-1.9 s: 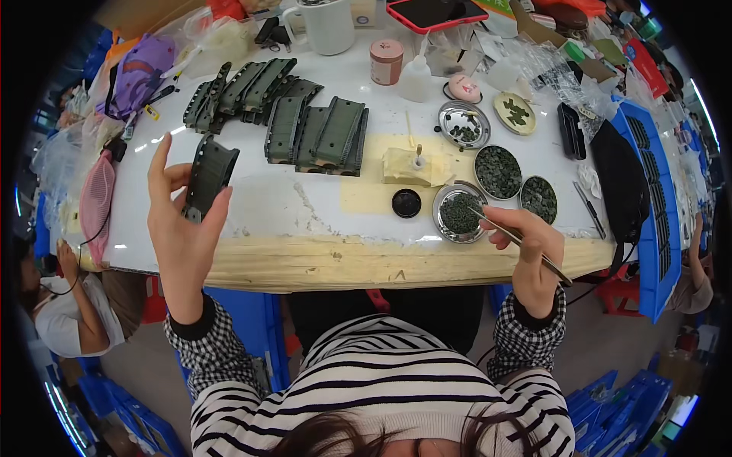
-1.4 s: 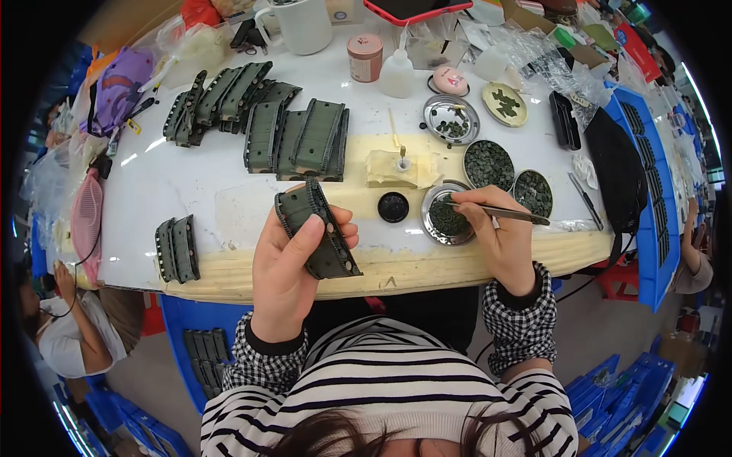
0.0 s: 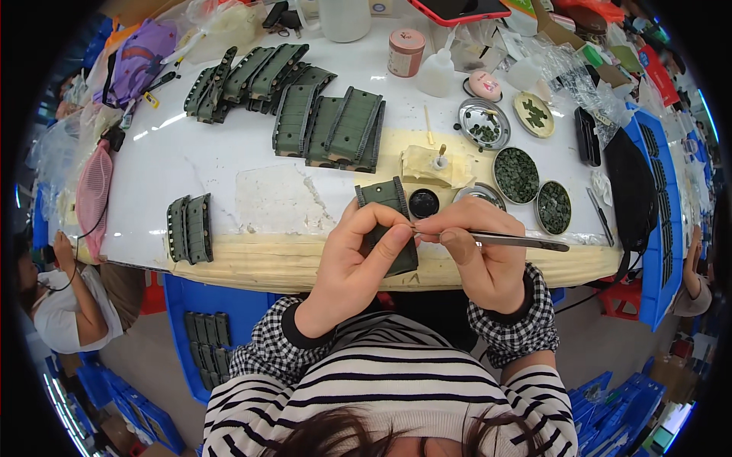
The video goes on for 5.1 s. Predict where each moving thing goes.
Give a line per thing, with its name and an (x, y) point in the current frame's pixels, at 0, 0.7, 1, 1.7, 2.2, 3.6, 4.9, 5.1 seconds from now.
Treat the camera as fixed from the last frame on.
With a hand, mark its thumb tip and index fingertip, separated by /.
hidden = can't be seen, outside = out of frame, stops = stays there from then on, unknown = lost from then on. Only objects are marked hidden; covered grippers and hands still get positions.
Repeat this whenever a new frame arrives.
green camouflage model tank hull: (387, 226) (396, 238) (396, 239) (384, 231) (344, 223) (353, 223) stops
metal tweezers: (492, 238) (483, 250) (485, 250) (514, 220) (482, 218) (479, 237) (478, 263) (473, 277)
left hand: (401, 229)/(407, 230) (387, 212)/(410, 234) (387, 213)/(411, 235) (388, 228)/(357, 160) (344, 219)/(344, 180) (345, 212)/(360, 191) (350, 218)/(359, 190) (350, 219)/(365, 189)
right hand: (436, 237)/(430, 226) (433, 257)/(425, 230) (434, 254)/(425, 233) (491, 207)/(467, 199) (446, 211)/(442, 202) (453, 227)/(427, 223) (436, 251)/(423, 237) (432, 267)/(421, 251)

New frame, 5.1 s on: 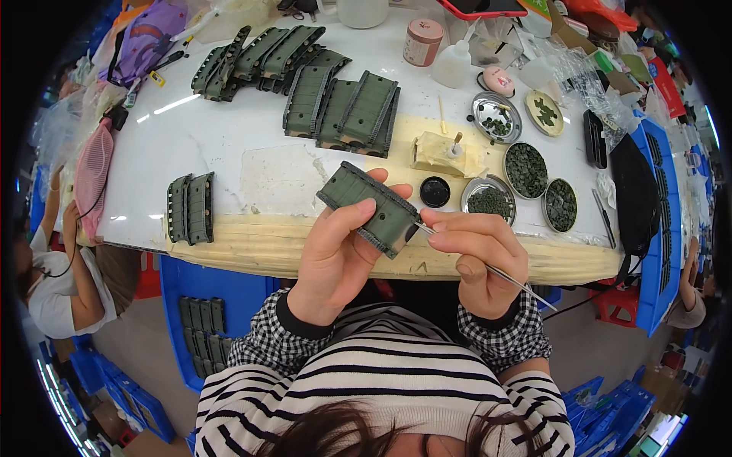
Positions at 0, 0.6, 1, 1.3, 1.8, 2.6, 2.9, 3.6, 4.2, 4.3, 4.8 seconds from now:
green camouflage model tank hull: (369, 209) (374, 210) (374, 210) (377, 211) (377, 206) (382, 202) (383, 204) (379, 203) (383, 199) (374, 184) (329, 164)
metal tweezers: (487, 265) (492, 268) (490, 274) (490, 275) (491, 276) (485, 280) (487, 280) (484, 283) (508, 269) (534, 263) (517, 273)
left hand: (363, 201)/(378, 172) (368, 202)/(386, 174) (368, 202)/(386, 174) (368, 203)/(388, 175) (367, 201)/(384, 169) (373, 196)/(392, 164) (373, 197)/(392, 165) (370, 197)/(388, 164) (359, 187)/(393, 155) (342, 169)/(373, 139) (274, 154)/(359, 146)
right hand: (446, 253)/(436, 236) (447, 267)/(440, 238) (445, 273)/(437, 242) (444, 279)/(437, 247) (446, 280)/(440, 241) (443, 282)/(440, 242) (443, 288)/(442, 245) (438, 280)/(435, 245) (491, 286)/(461, 237) (538, 279)/(485, 229) (513, 295)/(475, 240)

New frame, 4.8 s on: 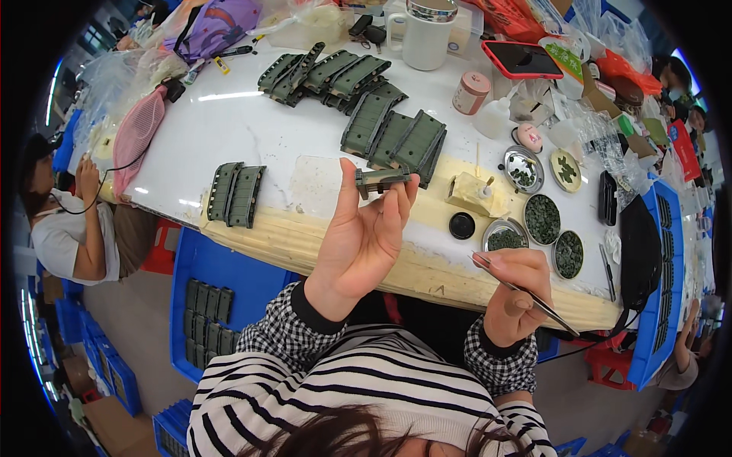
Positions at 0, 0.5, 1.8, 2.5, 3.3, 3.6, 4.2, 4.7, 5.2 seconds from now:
green camouflage model tank hull: (382, 182) (392, 213) (434, 269) (431, 251) (408, 229) (395, 215) (400, 211) (407, 217) (406, 216)
metal tweezers: (526, 295) (542, 261) (507, 259) (469, 318) (522, 257) (508, 246) (522, 251) (489, 289) (490, 285)
left hand: (337, 162)/(410, 173) (395, 214)/(403, 182) (426, 234)/(438, 263) (426, 230)/(433, 255) (407, 225)/(400, 177) (383, 209)/(400, 181) (364, 192)/(384, 166) (379, 197)/(395, 176) (383, 198)/(392, 177)
right hand: (522, 310)/(494, 266) (519, 247)/(518, 241) (481, 257)/(461, 252) (428, 311)/(443, 269) (498, 240)/(489, 232) (482, 231)/(478, 226) (496, 232)/(488, 226) (454, 278)/(445, 261) (459, 273)/(447, 256)

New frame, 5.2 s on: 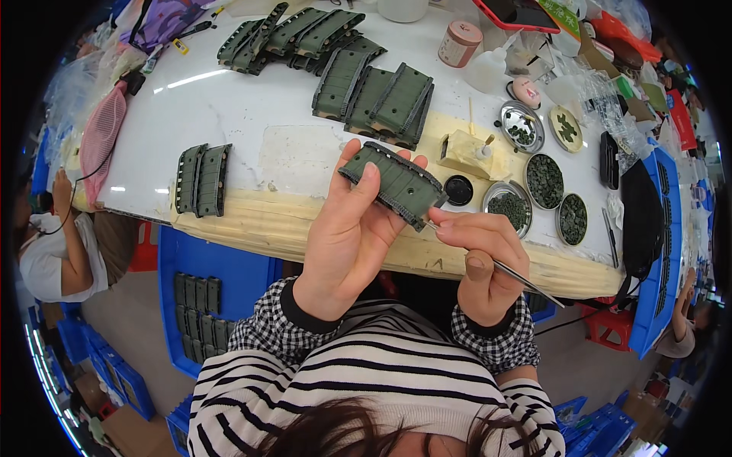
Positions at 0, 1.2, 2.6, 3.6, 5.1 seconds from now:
metal tweezers: (496, 263) (495, 263) (482, 288) (500, 308) (477, 299)
right hand: (460, 250)/(445, 230) (450, 246)/(442, 229) (434, 275)/(438, 241) (453, 318)/(462, 265) (423, 292)/(439, 247)

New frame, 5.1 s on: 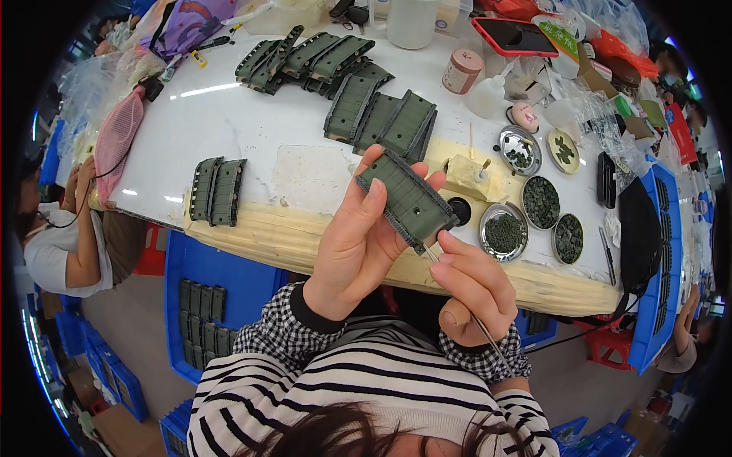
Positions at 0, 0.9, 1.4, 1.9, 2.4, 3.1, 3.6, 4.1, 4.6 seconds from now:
green camouflage model tank hull: hidden (404, 199) (404, 199) (403, 199) (383, 187) (393, 189) (402, 212) stops
metal tweezers: (470, 311) (469, 308) (468, 307) (469, 307) (507, 296) (495, 293) (505, 293) (500, 295) (497, 299)
right hand: (421, 304)/(436, 262) (421, 305)/(430, 260) (422, 303)/(429, 260) (419, 303)/(429, 259) (497, 322)/(497, 265) (469, 292)/(470, 239) (473, 286)/(466, 247) (463, 278)/(458, 251) (454, 290)/(452, 256)

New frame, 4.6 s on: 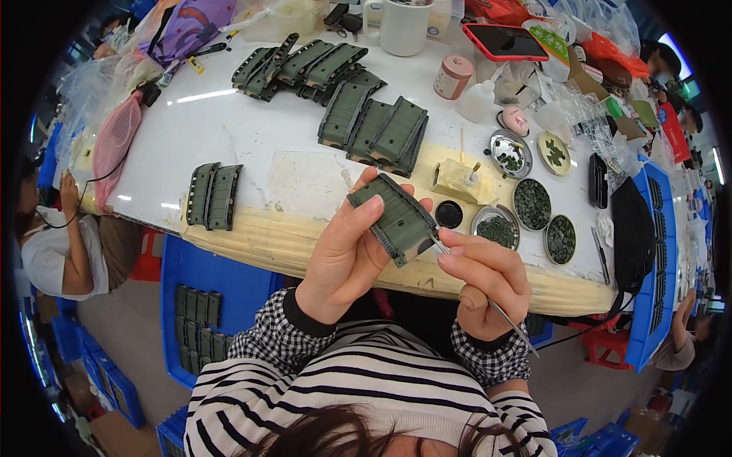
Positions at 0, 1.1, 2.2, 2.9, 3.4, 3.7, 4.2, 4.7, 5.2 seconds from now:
green camouflage model tank hull: (393, 218) (390, 197) (330, 205) stops
metal tweezers: (488, 297) (525, 283) (511, 274) (436, 296) (429, 306) (436, 304) (422, 310) (422, 310) (427, 309)
slim metal craft knife: (600, 255) (600, 255) (600, 255) (600, 255) (597, 245) (596, 280) (473, 291) stops
left hand: (369, 200)/(383, 168) (335, 172)/(386, 174) (340, 223)/(315, 177) (426, 314)/(444, 309) (419, 296)/(436, 327) (432, 294)/(452, 326) (418, 296)/(428, 326) (417, 297)/(425, 326) (429, 312)/(436, 321)
right hand: (446, 290)/(443, 256) (519, 305)/(503, 239) (502, 273)/(482, 234) (432, 324)/(436, 276) (601, 257)/(605, 242) (596, 280)/(601, 258) (479, 307)/(465, 277) (479, 305)/(466, 280) (480, 305)/(470, 275)

